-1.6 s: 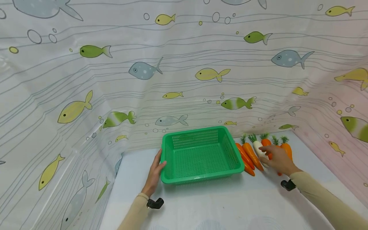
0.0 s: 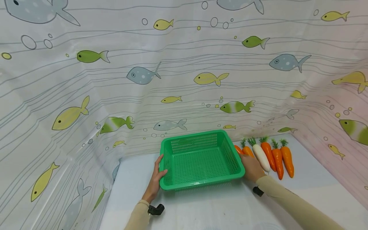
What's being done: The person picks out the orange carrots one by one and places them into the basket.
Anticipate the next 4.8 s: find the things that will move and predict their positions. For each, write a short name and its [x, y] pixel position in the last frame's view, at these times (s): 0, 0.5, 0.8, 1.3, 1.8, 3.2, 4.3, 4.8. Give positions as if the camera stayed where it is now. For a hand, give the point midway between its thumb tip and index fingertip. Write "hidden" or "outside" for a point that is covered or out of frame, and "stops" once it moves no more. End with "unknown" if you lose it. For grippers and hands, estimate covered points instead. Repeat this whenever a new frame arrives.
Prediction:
orange toy carrot: [248, 175] [248, 175] [248, 175] [250, 167] [255, 161] [245, 146] [213, 150] [200, 158]
right hand: [231, 160] [230, 159] [232, 160] [245, 159] [254, 154] [244, 138] [211, 143] [198, 151]

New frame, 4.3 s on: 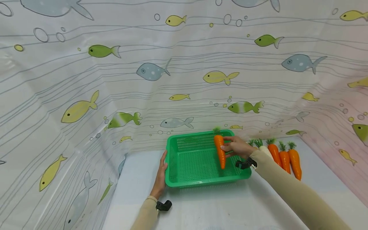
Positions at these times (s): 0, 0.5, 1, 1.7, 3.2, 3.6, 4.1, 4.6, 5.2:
orange toy carrot: [220, 150] [206, 157] [198, 162] [193, 164] [186, 165] stops
right hand: [218, 143] [204, 150] [196, 155] [190, 158] [184, 160] [183, 160] [183, 161] stops

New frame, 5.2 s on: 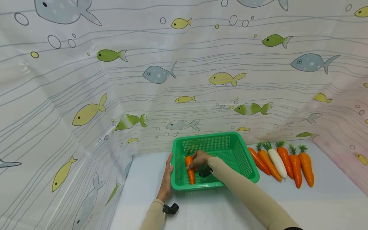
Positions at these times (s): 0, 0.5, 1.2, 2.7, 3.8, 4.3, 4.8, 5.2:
right hand: [187, 165] [187, 165] [188, 164] [224, 138] [257, 150] [251, 152] [249, 153] [248, 153]

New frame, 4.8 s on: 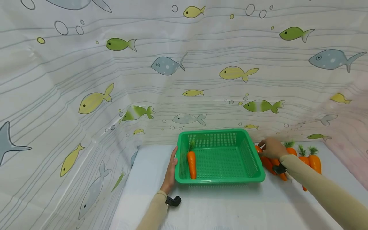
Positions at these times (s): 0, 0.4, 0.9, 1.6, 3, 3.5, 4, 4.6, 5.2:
orange toy carrot: [266, 160] [265, 160] [265, 161] [263, 156] [266, 143] [257, 142] [246, 144] [234, 149] [223, 153]
right hand: [256, 152] [255, 152] [252, 151] [254, 149] [262, 133] [253, 131] [243, 133] [231, 139] [220, 144]

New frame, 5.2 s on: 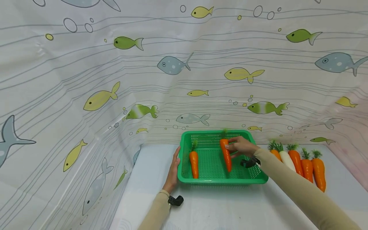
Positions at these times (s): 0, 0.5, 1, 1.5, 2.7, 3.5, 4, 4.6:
orange toy carrot: [226, 154] [219, 156] [213, 158] [210, 161] [210, 164] stops
right hand: [223, 145] [216, 147] [210, 149] [207, 152] [207, 156] stops

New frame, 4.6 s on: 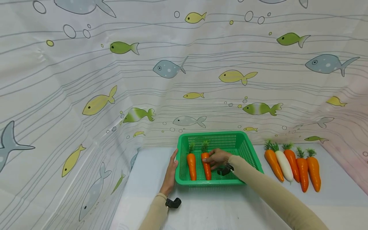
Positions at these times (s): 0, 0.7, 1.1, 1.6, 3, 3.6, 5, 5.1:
right hand: [202, 159] [203, 160] [204, 159] [213, 153] [263, 147] [266, 151] [264, 159] [265, 157]

